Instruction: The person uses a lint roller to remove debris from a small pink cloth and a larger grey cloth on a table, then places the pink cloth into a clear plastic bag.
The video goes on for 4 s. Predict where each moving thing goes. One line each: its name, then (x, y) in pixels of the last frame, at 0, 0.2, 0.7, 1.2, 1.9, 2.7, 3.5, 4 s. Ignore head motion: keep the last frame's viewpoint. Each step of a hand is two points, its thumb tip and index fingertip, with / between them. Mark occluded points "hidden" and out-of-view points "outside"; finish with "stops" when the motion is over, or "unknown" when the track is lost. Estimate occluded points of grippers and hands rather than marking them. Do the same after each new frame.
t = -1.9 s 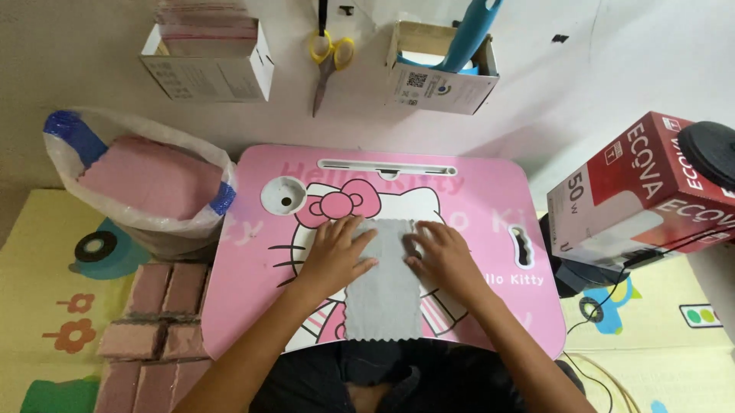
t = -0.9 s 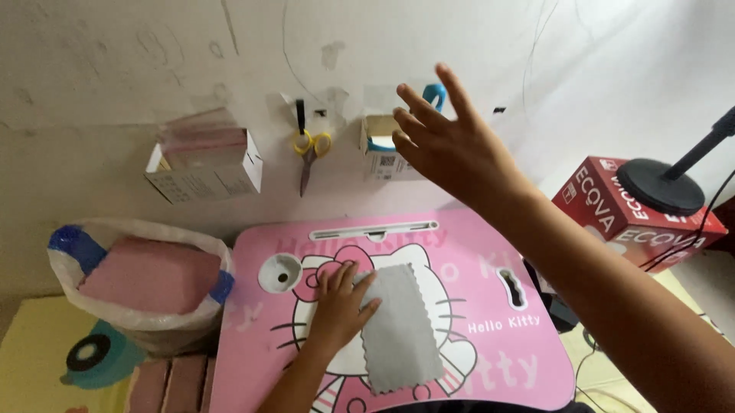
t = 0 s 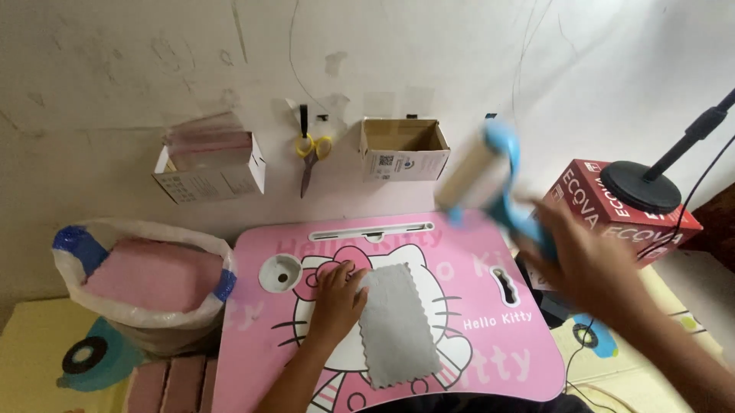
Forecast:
blue lint roller: (496, 201) (483, 339) (426, 350) (411, 316) (400, 347) (406, 350) (430, 411) (396, 288)
left hand: (366, 288)/(365, 270) (365, 293)/(367, 271) (363, 292)/(363, 273) (358, 291)/(364, 275) (362, 289)/(366, 281) (357, 288)/(361, 273) (358, 292)/(357, 282) (351, 286)/(353, 281)
right hand: (519, 248)/(529, 198) (520, 377)/(505, 347) (436, 384)/(427, 362) (422, 341)/(413, 327) (423, 360)/(408, 356) (420, 377)/(411, 369) outside (401, 304)/(392, 293)

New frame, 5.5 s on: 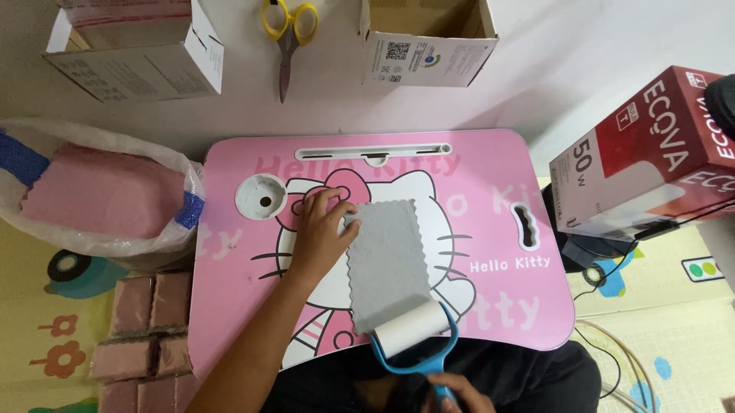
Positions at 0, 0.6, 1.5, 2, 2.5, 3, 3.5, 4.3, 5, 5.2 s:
blue lint roller: (424, 354) (369, 221) (411, 283) (409, 262) (431, 336) (364, 228) (458, 335) (448, 331) (362, 220) (390, 273)
left hand: (356, 222)/(352, 214) (319, 197)/(332, 187) (348, 219)/(351, 212) (346, 218)/(348, 214) (352, 218)/(348, 217) (314, 193)/(330, 192) (354, 221)/(352, 217) (354, 222)/(352, 218) (314, 198)/(324, 185) (334, 211)/(341, 202)
right hand: (445, 396)/(429, 380) (381, 238)/(363, 226) (415, 314)/(404, 310) (415, 284)/(402, 286) (456, 355)/(442, 355) (380, 245)/(365, 242) (493, 356)/(477, 359) (481, 346)/(468, 354) (375, 232)/(359, 232) (405, 294)/(390, 288)

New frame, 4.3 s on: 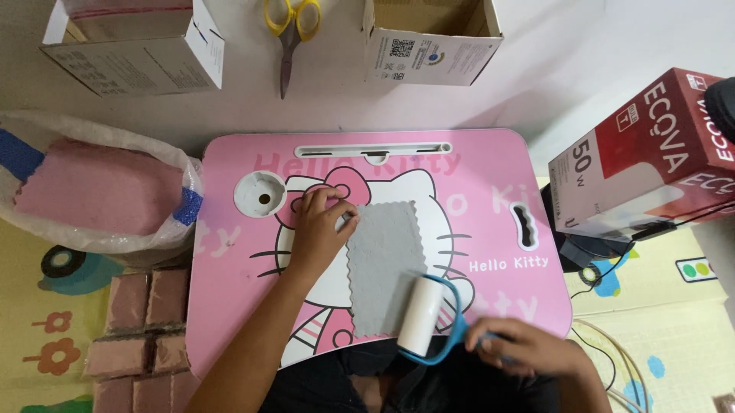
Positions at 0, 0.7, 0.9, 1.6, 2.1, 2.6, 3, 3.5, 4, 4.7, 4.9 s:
grey and pink scalloped cloth: (386, 267) (386, 267) (386, 267) (386, 267) (386, 267) (386, 267) (386, 267) (386, 267) (386, 267) (402, 266) (402, 257)
blue lint roller: (449, 328) (365, 216) (391, 270) (407, 247) (454, 252) (507, 259) outside outside (440, 18) stops
left hand: (355, 219)/(353, 214) (316, 194)/(326, 181) (336, 207)/(342, 199) (351, 215)/(350, 211) (353, 215)/(349, 213) (355, 215)/(350, 215) (355, 210)/(350, 209) (355, 207)/(350, 204) (350, 210)/(350, 197) (349, 215)/(353, 201) (349, 205)/(355, 196)
right hand: (482, 343)/(468, 350) (377, 229)/(361, 229) (406, 290)/(391, 285) (412, 271)/(399, 260) unknown

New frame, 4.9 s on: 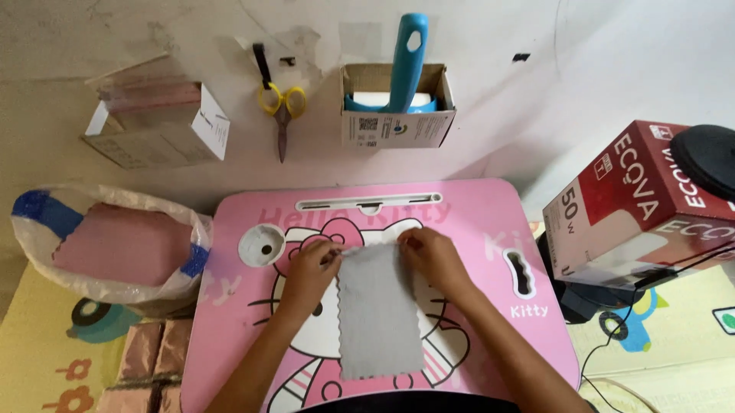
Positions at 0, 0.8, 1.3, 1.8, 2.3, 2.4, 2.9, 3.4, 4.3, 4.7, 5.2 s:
grey and pink scalloped cloth: (379, 311) (376, 332) (376, 335) (376, 338) (374, 328) stops
blue lint roller: (401, 92) (401, 92) (401, 92) (401, 92) (401, 92) (401, 92) (401, 92) (386, 92) (453, 316) (430, 383) (383, 296)
left hand: (340, 258)/(346, 249) (347, 347)/(348, 347) (339, 363)/(345, 359) (330, 362)/(347, 363) (333, 311)/(341, 297) (338, 315)/(342, 294) (360, 338)/(346, 292) (357, 332)/(344, 292) (351, 331)/(348, 296) (352, 332)/(349, 299) (349, 325)/(334, 287)
right hand: (408, 249)/(400, 239) (430, 335)/(422, 333) (426, 357)/(420, 353) (427, 367)/(415, 359) (371, 404)/(353, 387) (368, 401)/(356, 384) (424, 162)/(366, 142) (426, 66)/(420, 99) (488, 365)/(476, 331) outside/(444, 396) (393, 331)/(392, 303)

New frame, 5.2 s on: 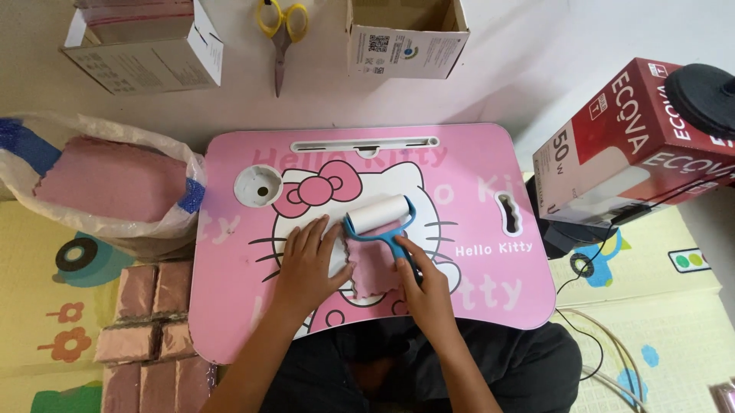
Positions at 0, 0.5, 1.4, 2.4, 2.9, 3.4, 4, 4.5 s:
blue lint roller: (386, 233) (430, 311) (432, 312) (411, 315) (390, 232) (417, 300) (397, 255) (398, 267)
right hand: (399, 261)/(396, 237) (454, 346)/(446, 320) (463, 341)/(451, 317) (426, 357)/(419, 328) (396, 261)/(386, 243) (431, 335)/(418, 311) (409, 285)/(397, 266) (418, 290)/(403, 275)

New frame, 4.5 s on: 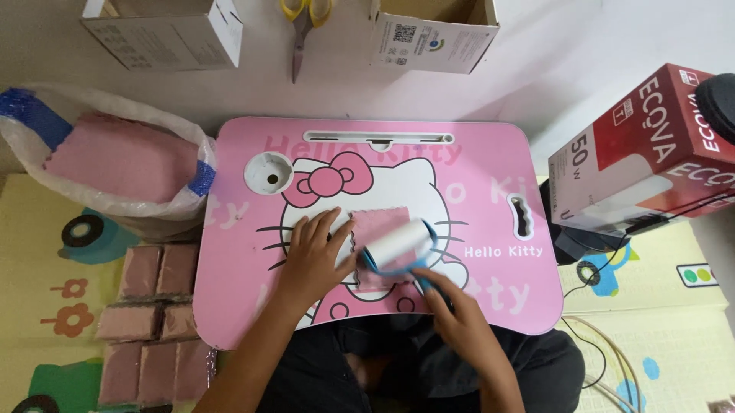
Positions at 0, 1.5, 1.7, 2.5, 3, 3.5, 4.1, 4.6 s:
blue lint roller: (408, 264) (420, 285) (442, 309) (497, 261) (496, 259) (501, 259) (442, 310) (387, 229)
left hand: (353, 251)/(353, 220) (357, 252)/(353, 221) (358, 249)/(356, 220) (393, 241)/(414, 237) (399, 229)/(402, 235) (335, 252)/(349, 251) (363, 281)/(369, 265) (361, 280)/(345, 239)
right hand: (428, 288)/(412, 272) (449, 306)/(428, 298) (468, 336)/(447, 325) (504, 298)/(498, 278) (504, 297)/(497, 276) (509, 296)/(502, 275) (460, 350)/(450, 328) (399, 256)/(389, 240)

